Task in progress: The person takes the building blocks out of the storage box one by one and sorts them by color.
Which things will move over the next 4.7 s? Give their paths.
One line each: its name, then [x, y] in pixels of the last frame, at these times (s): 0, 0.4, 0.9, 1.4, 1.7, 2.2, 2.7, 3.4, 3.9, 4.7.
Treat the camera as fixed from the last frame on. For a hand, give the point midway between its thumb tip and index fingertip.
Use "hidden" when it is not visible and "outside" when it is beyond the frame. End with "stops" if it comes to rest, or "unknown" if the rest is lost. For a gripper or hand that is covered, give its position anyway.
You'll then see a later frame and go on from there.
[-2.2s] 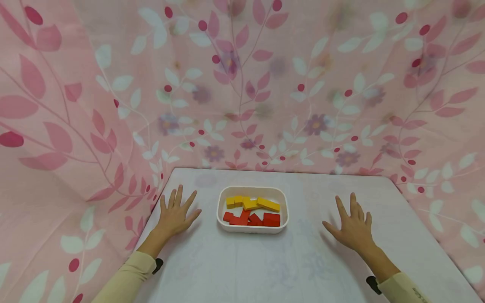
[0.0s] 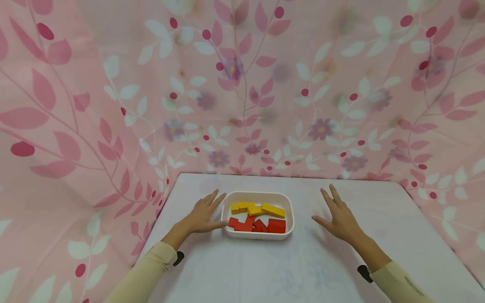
long yellow block: [274, 210] [274, 210] [274, 210] [274, 210] [274, 210] [272, 209] [272, 209] [272, 200] [278, 194] [307, 193]
right hand: [317, 205] [306, 201] [293, 200] [276, 205] [271, 207] [270, 210] [270, 213] [270, 203] [276, 198] [304, 196]

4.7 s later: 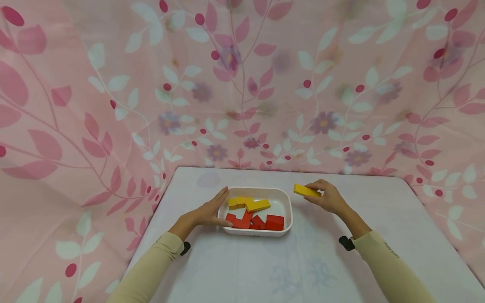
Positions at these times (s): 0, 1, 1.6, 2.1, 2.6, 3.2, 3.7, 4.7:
long yellow block: [307, 191] [311, 200] [304, 203] stops
right hand: [304, 194] [309, 202] [302, 205] [298, 204] [298, 204] [298, 203] [301, 200] [293, 187]

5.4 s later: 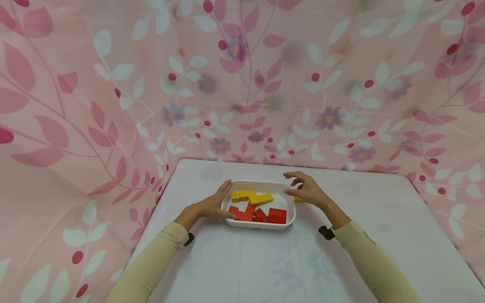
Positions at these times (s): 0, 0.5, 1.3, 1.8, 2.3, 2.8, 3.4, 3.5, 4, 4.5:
long yellow block: [261, 199] [261, 199] [261, 199] [261, 199] [261, 200] [258, 199] [259, 197] [259, 196] [268, 189] [289, 186]
right hand: [282, 185] [269, 190] [260, 197] [258, 199] [261, 203] [256, 202] [257, 200] [257, 200] [267, 192] [288, 190]

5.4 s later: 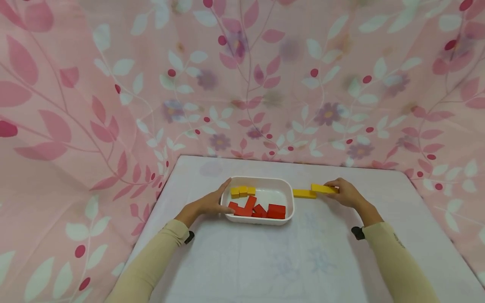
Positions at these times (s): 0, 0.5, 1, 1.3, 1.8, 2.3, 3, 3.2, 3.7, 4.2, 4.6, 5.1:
right hand: [325, 192] [331, 196] [329, 198] [329, 198] [329, 197] [333, 196] [330, 188] [324, 185] [306, 181] [288, 179] [272, 183] [257, 187]

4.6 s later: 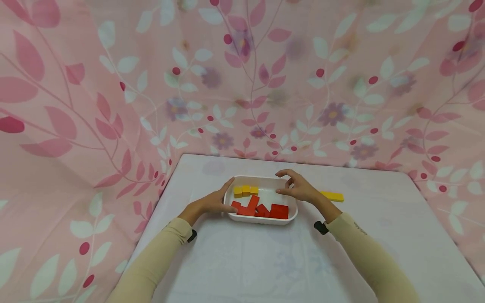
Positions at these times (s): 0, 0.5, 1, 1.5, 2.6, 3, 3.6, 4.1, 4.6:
small yellow cube: [246, 190] [246, 190] [246, 190] [246, 190] [246, 191] [247, 194] [248, 184] [263, 179] [279, 177]
right hand: [276, 183] [261, 187] [251, 187] [243, 189] [243, 195] [244, 196] [246, 186] [260, 181] [276, 180]

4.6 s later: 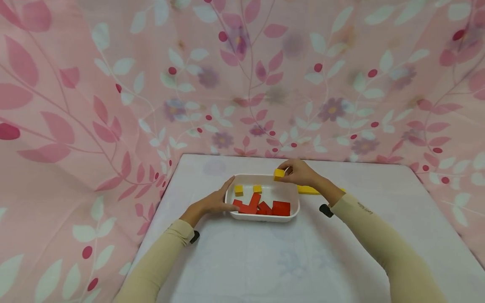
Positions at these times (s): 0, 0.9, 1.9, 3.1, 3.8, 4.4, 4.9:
small yellow cube: [279, 174] [307, 181] [305, 197] stops
right hand: [277, 177] [305, 183] [303, 199] [305, 193] [298, 180] [291, 182] [285, 184]

